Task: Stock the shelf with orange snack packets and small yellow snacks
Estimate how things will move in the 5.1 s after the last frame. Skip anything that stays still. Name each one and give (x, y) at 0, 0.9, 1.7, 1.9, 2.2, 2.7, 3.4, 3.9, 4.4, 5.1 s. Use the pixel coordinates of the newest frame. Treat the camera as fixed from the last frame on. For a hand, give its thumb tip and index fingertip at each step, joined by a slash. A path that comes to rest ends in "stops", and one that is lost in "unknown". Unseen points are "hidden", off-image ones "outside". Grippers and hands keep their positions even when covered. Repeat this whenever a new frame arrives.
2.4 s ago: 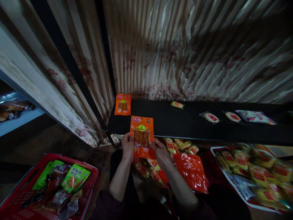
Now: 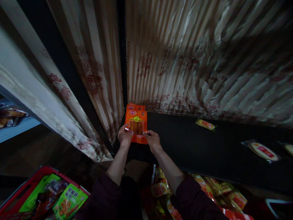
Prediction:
orange snack packet: (136, 126) (135, 120) stops
left hand: (127, 131)/(128, 125) (126, 124)/(128, 118) (127, 122)/(128, 118) (128, 122)/(128, 117) (130, 123)/(128, 118) (136, 124)/(132, 119) (135, 125)/(134, 120) (143, 150)/(146, 144) (176, 219)/(175, 200) (193, 219)/(182, 188)
right hand: (143, 132)/(143, 133) (141, 126)/(142, 127) stops

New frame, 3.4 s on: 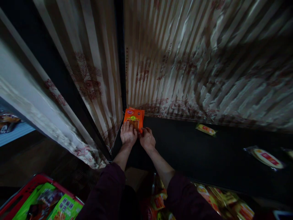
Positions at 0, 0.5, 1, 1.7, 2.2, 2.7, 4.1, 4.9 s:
left hand: (134, 131)/(133, 125) (142, 158)/(145, 151) outside/(177, 216) outside/(184, 200) outside/(185, 199) outside/(185, 201) (189, 215)/(178, 191) (185, 211)/(174, 190)
right hand: (140, 133)/(141, 129) (149, 164)/(143, 158) outside outside/(215, 209) outside/(211, 201) outside/(225, 205) outside/(199, 208) outside/(219, 214)

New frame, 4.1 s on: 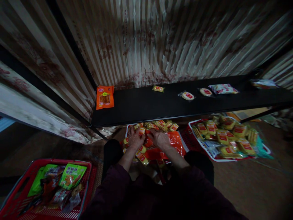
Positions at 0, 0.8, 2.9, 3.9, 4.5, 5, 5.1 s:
orange snack packet: (151, 139) (151, 133) (136, 129) (141, 129) stops
left hand: (143, 135)/(140, 128) (142, 135)/(138, 129) (124, 128)/(133, 124) (134, 127)/(136, 126) (136, 129)/(135, 127) (133, 127)/(133, 126) (132, 127)/(133, 126)
right hand: (150, 134)/(149, 131) (158, 129)/(157, 128) (149, 140)/(150, 140) (148, 130)/(148, 129) (148, 130)/(149, 129) (149, 128)/(149, 126) (149, 128)/(149, 126)

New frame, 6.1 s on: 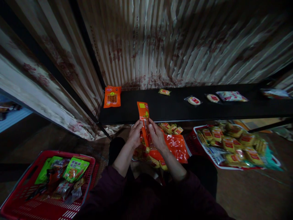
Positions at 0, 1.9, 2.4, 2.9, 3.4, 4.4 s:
orange snack packet: (145, 123) (142, 116) (135, 110) (125, 103) (118, 102) (113, 102)
left hand: (143, 121)/(145, 120) (134, 119)/(132, 116) (126, 110)/(127, 113) (117, 103)/(118, 106) (110, 103)/(111, 104) (106, 104)/(106, 101)
right hand: (150, 125)/(148, 119) (147, 119)/(145, 120) (138, 111)/(138, 112) (128, 104)/(128, 106) (120, 102)/(120, 104) (117, 102)/(118, 104)

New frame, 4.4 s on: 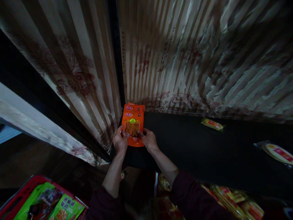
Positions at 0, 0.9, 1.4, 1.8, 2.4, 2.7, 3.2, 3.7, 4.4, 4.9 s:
left hand: (123, 131)/(123, 126) (128, 133)/(127, 128) (133, 134)/(131, 127) (132, 135)/(131, 128) (154, 155)/(159, 149) (192, 214)/(196, 203) outside outside/(200, 216) outside/(193, 211) outside
right hand: (138, 131)/(139, 134) (138, 132)/(142, 127) (136, 130)/(134, 123) (135, 131)/(133, 125) (171, 163)/(164, 153) (218, 210)/(206, 192) outside outside outside outside

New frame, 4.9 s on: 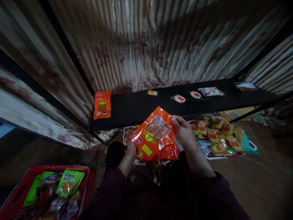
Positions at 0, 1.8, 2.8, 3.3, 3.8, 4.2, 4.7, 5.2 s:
orange snack packet: (154, 132) (139, 137) (142, 136) (137, 130) (130, 134) (129, 137) (134, 141) (132, 140)
left hand: (136, 133)/(139, 132) (129, 132)/(134, 131) (131, 135)/(129, 129) (134, 133)/(131, 128) (126, 134)/(128, 134) (120, 132)/(125, 132) (123, 134)/(130, 134) (121, 135)/(124, 136)

